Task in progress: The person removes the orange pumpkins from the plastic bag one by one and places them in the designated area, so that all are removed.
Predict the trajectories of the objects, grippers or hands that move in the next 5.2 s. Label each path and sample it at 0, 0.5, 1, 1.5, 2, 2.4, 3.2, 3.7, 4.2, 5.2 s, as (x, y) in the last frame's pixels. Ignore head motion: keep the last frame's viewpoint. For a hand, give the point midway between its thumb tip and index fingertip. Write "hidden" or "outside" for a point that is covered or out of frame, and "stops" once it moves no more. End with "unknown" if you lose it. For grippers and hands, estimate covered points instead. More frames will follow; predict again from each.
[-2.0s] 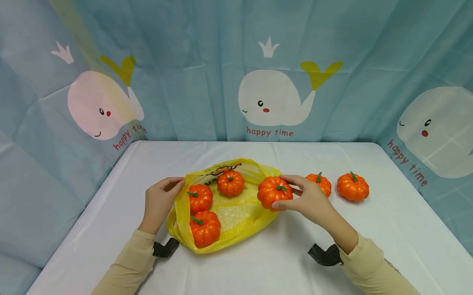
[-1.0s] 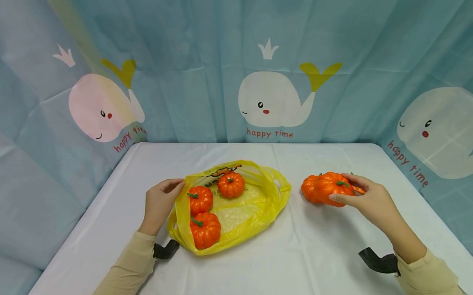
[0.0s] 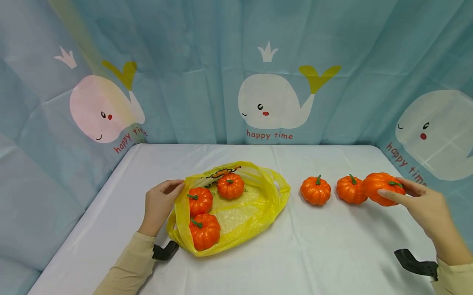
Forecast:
orange toy pumpkin: (384, 189) (394, 188) (395, 189) (392, 190) (389, 190) stops
right hand: (391, 184) (405, 184) stops

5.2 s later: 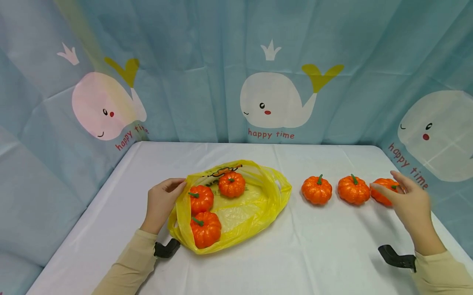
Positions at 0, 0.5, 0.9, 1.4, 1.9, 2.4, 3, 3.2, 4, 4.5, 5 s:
right hand: (384, 178) (345, 176) (315, 179) (287, 181) (265, 186) (250, 188) (235, 187) (233, 186) (229, 183) stops

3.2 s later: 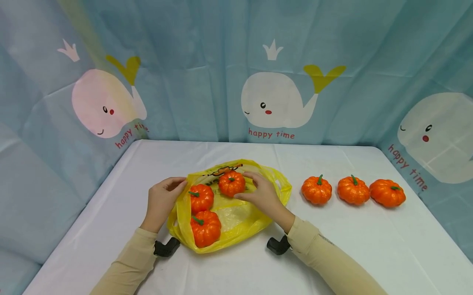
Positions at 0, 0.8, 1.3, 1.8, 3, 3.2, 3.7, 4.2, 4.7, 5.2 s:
orange toy pumpkin: (231, 184) (231, 184) (232, 184) (232, 185) (246, 198) (254, 200) (273, 203) (304, 209) (318, 215) (325, 223)
right hand: (233, 185) (229, 182) (228, 183) (228, 184) (244, 198) (252, 201) (272, 204) (304, 209) (319, 217) (326, 225)

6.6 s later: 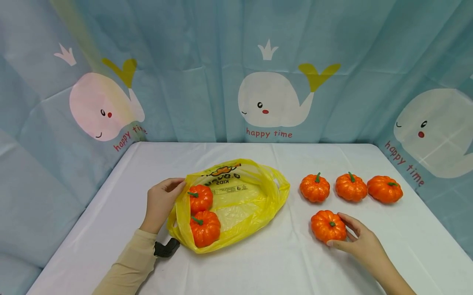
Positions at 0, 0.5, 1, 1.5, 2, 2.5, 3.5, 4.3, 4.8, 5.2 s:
right hand: (329, 229) (330, 229) (331, 230) (339, 220) (303, 213) (269, 215) (231, 214) (215, 218) (208, 221) (204, 223)

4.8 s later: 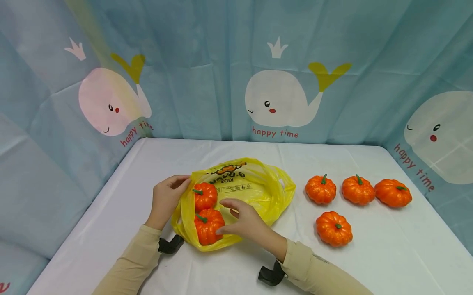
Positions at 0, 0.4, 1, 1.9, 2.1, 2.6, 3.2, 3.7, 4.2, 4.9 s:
orange toy pumpkin: (209, 227) (209, 227) (210, 227) (220, 218) (225, 213) (243, 210) (276, 209) (296, 207) (319, 205) (343, 208)
right hand: (212, 219) (208, 221) (204, 225) (216, 216) (221, 211) (241, 208) (277, 207) (299, 205) (324, 204) (351, 206)

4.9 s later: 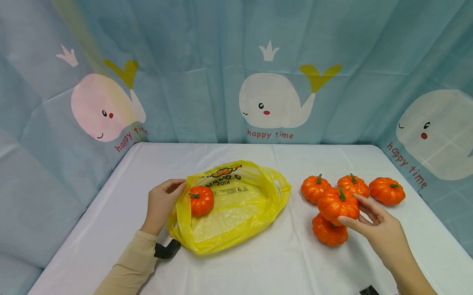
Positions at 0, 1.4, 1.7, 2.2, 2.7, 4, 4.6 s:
orange toy pumpkin: (338, 207) (368, 215) (372, 218) (371, 222) (370, 223) hidden hidden
right hand: (346, 205) (380, 213) (384, 216) (382, 219) (381, 222) unknown

